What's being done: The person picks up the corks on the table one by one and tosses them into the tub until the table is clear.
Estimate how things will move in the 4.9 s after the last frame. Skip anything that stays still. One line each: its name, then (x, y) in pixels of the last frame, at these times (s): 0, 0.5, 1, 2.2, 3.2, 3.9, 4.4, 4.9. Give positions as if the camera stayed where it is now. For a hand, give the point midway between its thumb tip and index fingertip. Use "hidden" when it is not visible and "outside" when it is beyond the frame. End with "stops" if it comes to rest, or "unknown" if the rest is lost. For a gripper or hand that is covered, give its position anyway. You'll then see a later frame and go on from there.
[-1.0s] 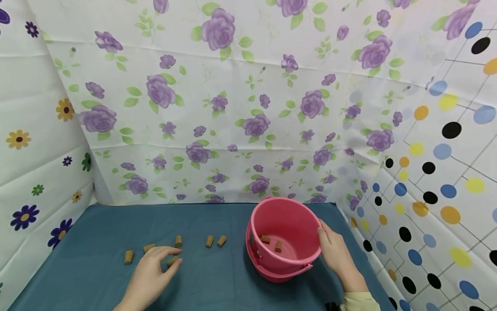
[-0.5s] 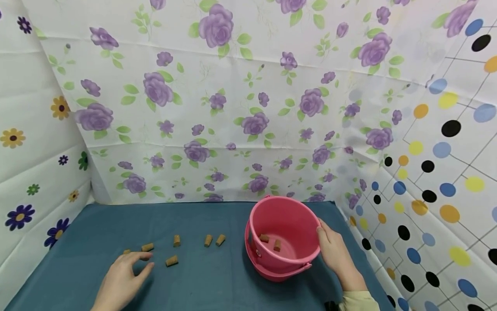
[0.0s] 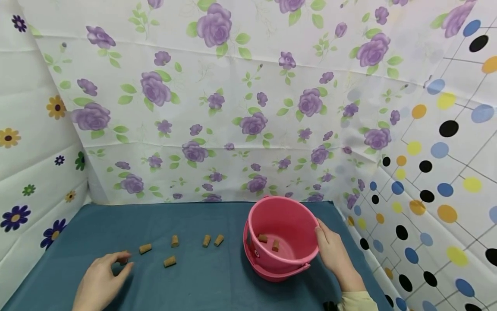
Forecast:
left hand: (134, 258) (126, 257) (125, 262) stops

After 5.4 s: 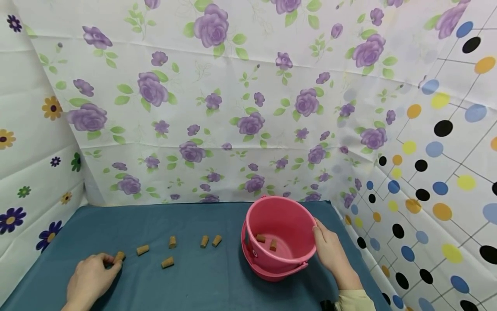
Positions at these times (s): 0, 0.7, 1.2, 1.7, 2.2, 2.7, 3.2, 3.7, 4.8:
brown cork: (120, 257) (127, 250) (149, 242) (171, 238) (196, 236) (223, 233) (239, 230) (250, 230) (273, 224)
left hand: (120, 264) (128, 254) (149, 245) (170, 241) (195, 239) (222, 235) (236, 233) (247, 231) (269, 226)

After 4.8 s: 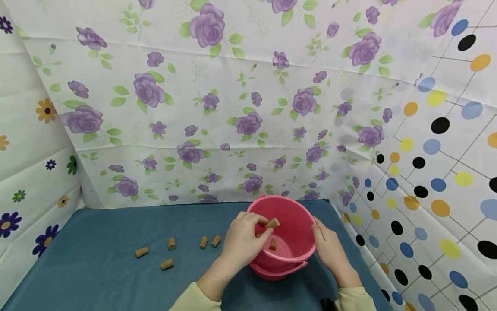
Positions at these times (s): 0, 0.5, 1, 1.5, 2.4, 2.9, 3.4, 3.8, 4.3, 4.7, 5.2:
left hand: (268, 225) (273, 225) (273, 224) (273, 225) (242, 232) (214, 242) (199, 258) (186, 264) (165, 268) (156, 271) (161, 268)

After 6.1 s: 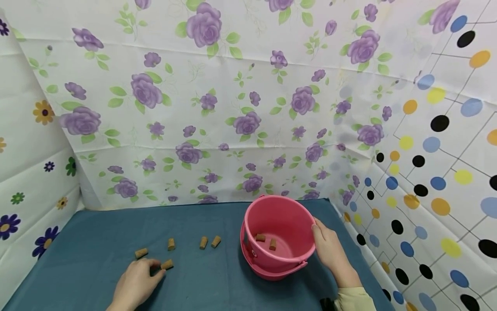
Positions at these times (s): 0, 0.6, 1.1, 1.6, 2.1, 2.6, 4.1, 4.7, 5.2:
brown cork: (167, 264) (168, 265) (168, 264) (175, 260) (185, 258) (195, 251) (241, 228) (254, 227) (267, 225)
left hand: (165, 268) (166, 267) (166, 268) (174, 263) (184, 260) (194, 254) (236, 229) (247, 228) (259, 227)

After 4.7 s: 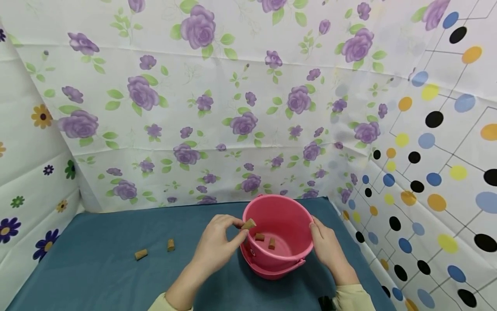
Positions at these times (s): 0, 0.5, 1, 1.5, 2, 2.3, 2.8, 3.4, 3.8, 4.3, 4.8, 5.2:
brown cork: (248, 225) (261, 223) (269, 224) (283, 224) (266, 238) stops
left hand: (245, 227) (257, 226) (264, 226) (277, 225) (282, 226) (277, 225) (265, 228) (205, 244) (179, 253) (157, 255) (142, 254) (136, 253)

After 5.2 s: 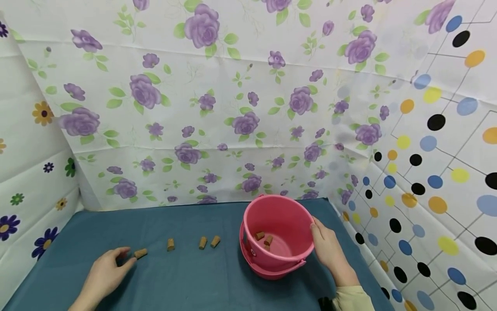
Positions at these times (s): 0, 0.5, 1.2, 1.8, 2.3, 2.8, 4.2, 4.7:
brown cork: (141, 253) (141, 253) (142, 252) (141, 252) (141, 251) (140, 251) (149, 240) (160, 238)
left hand: (135, 252) (138, 252) (140, 253) (139, 253) (139, 253) (139, 253) (150, 239) (161, 239)

